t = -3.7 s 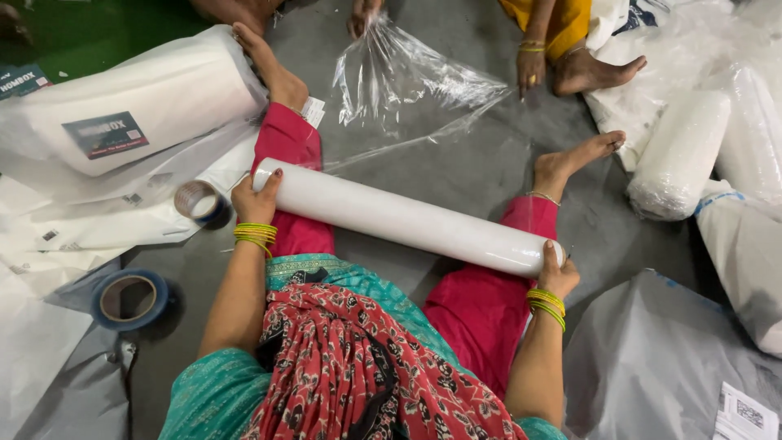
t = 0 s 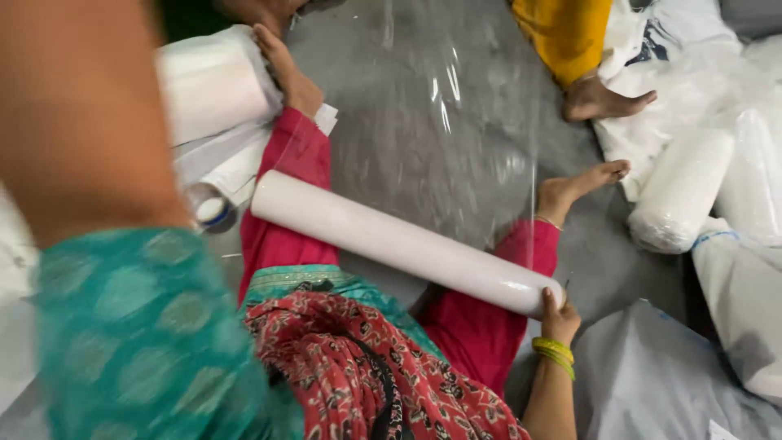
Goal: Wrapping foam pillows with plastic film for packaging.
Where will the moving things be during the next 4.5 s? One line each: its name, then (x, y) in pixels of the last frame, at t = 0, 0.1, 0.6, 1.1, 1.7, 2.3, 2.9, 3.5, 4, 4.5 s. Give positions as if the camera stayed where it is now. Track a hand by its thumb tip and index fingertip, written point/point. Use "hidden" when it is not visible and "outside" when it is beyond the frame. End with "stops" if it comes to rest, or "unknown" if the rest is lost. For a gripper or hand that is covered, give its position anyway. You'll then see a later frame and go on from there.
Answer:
white foam pillow with grey sides: hidden hidden (458, 72) (460, 122) stops
right hand: (548, 287)/(554, 294) (552, 294)/(556, 295) (549, 298)/(552, 300) (540, 283)/(544, 284) stops

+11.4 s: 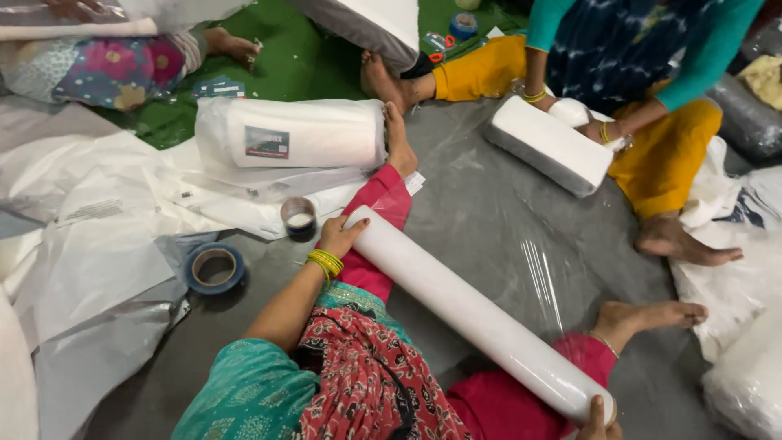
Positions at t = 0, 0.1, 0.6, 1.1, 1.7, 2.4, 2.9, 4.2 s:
roll of clear plastic film: (477, 315) (476, 313) (473, 312) (471, 311) (464, 303) (464, 306) (463, 306) (458, 301)

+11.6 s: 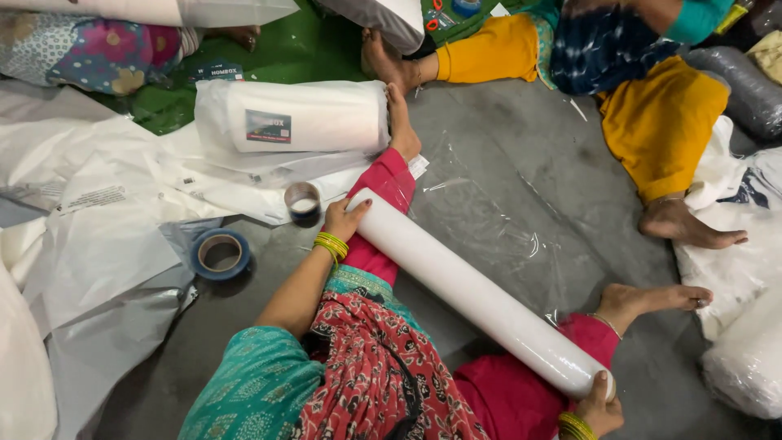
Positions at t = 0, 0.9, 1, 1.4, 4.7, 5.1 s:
roll of clear plastic film: (479, 296) (469, 284) (468, 283) (470, 286) (498, 316) (487, 298)
right hand: (604, 371)/(599, 376) (606, 366)/(601, 370) (607, 364)/(602, 369) (608, 370)/(604, 373) (622, 395)/(633, 414) (615, 388)/(618, 405)

